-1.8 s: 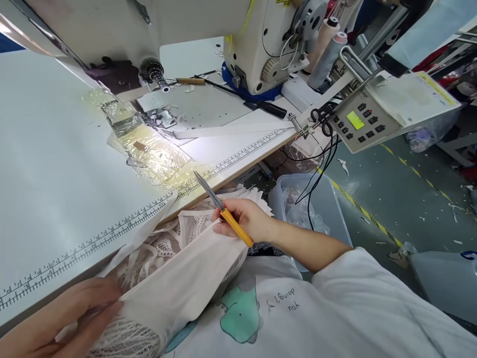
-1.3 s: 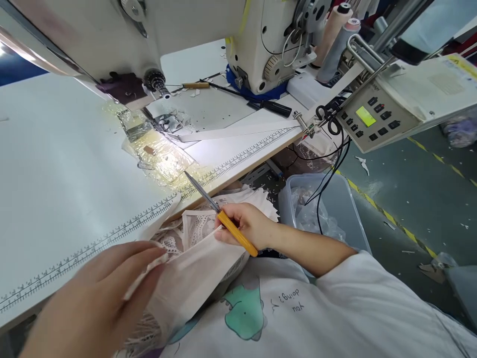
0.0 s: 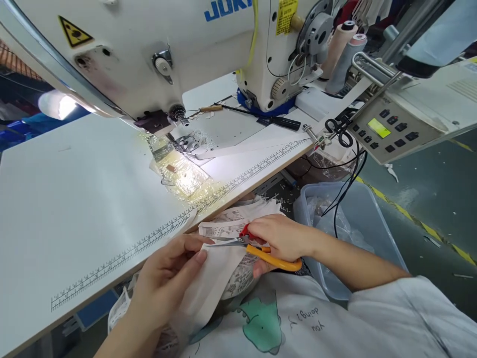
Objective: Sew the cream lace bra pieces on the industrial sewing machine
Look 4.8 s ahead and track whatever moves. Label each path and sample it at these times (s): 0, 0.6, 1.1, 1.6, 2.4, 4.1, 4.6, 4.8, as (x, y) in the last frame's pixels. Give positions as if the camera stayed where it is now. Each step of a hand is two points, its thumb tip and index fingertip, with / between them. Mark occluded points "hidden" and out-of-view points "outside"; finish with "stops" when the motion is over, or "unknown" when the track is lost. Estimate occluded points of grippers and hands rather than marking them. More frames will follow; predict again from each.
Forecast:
scissors with red and yellow handles: (253, 247) (253, 251) (252, 241) (254, 249) (243, 178) (219, 130) stops
cream lace bra piece: (195, 293) (193, 298) (193, 298) (190, 302) (171, 317) (88, 279) (82, 267) (61, 244)
left hand: (204, 248)/(206, 253) (203, 249)/(198, 251) (199, 249)/(200, 252) (197, 251)/(196, 253) (178, 254)/(181, 263) unknown
right hand: (256, 256)/(258, 247) (249, 268)/(259, 253) (246, 260)/(262, 247) (248, 272)/(262, 252) (233, 195)/(249, 187) (73, 262)/(60, 273) (115, 253)/(136, 245) (137, 222)/(143, 220)

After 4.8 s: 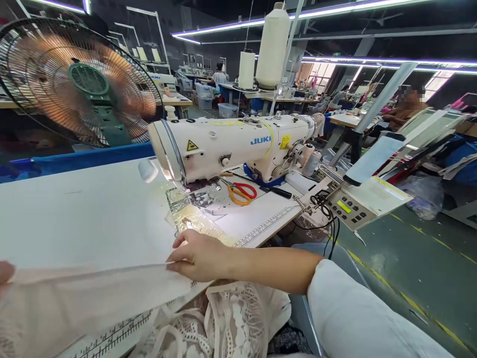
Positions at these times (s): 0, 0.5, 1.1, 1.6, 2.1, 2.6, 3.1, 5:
cream lace bra piece: (82, 303) (131, 266) (123, 264) (120, 256) (119, 248) (121, 245) (122, 244) (127, 242)
right hand: (163, 277)/(165, 277) (186, 213)/(190, 204) (188, 272)/(189, 266) (197, 248)/(194, 243) (201, 239)/(198, 238) (202, 241)/(202, 242) (201, 242)/(201, 244) (201, 236)/(198, 225)

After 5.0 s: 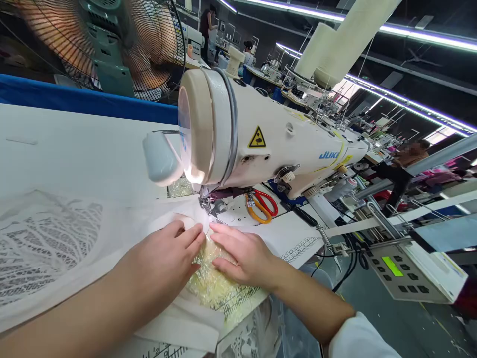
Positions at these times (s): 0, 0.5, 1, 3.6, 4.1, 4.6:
cream lace bra piece: (93, 254) (96, 243) (99, 234) hidden (93, 288) (53, 271)
left hand: (196, 257)/(203, 245) (202, 245)/(203, 226) (197, 237)/(202, 227) unknown

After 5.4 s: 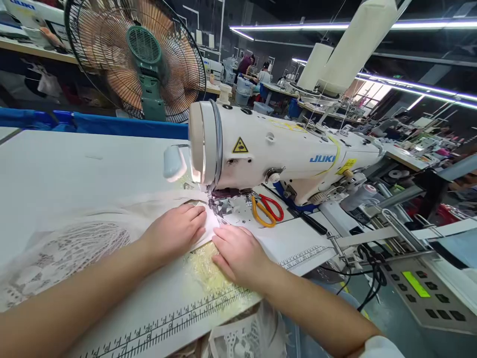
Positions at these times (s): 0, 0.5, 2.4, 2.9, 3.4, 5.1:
cream lace bra piece: (108, 244) (110, 238) (113, 211) (121, 197) stops
cream lace bra piece: hidden hidden hidden outside outside (33, 296)
left hand: (204, 226)/(206, 219) (203, 224)/(205, 221) (138, 244)/(139, 233) unknown
right hand: (211, 256)/(210, 242) (212, 257)/(210, 240) (221, 328)/(213, 297) outside outside (173, 244)/(172, 233)

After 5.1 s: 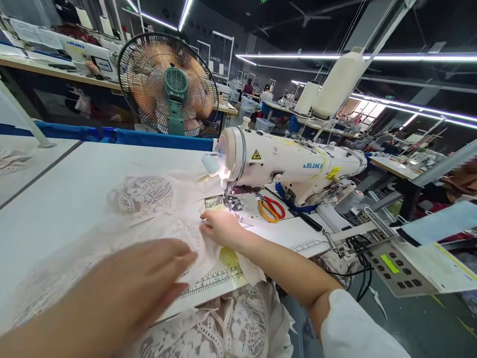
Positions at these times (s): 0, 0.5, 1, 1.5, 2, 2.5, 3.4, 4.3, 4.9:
cream lace bra piece: (112, 254) (123, 254) (141, 242) (146, 231) (149, 230) (152, 226) (158, 222) (161, 216) (154, 210)
left hand: (166, 286)/(185, 262) (196, 232)/(196, 240) (223, 240)/(221, 221) (230, 222)/(224, 206) (229, 222)/(222, 212) (229, 218)/(222, 211) (221, 222)/(227, 224) (214, 219)/(225, 221) (210, 209)/(219, 208)
right hand: (201, 227)/(198, 221) (238, 222)/(231, 220) (235, 242)/(235, 240) (235, 248)/(233, 238) (233, 256)/(231, 243) (228, 258)/(227, 244) (222, 252)/(224, 242) (226, 251)/(225, 241) (221, 251)/(223, 238)

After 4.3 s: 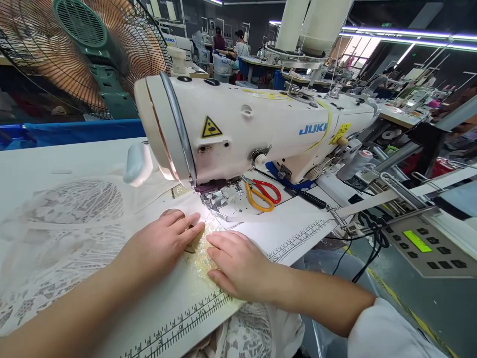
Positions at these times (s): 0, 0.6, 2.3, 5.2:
cream lace bra piece: (93, 257) (89, 243) outside outside
left hand: (185, 234)/(203, 227) (178, 219)/(195, 211) unknown

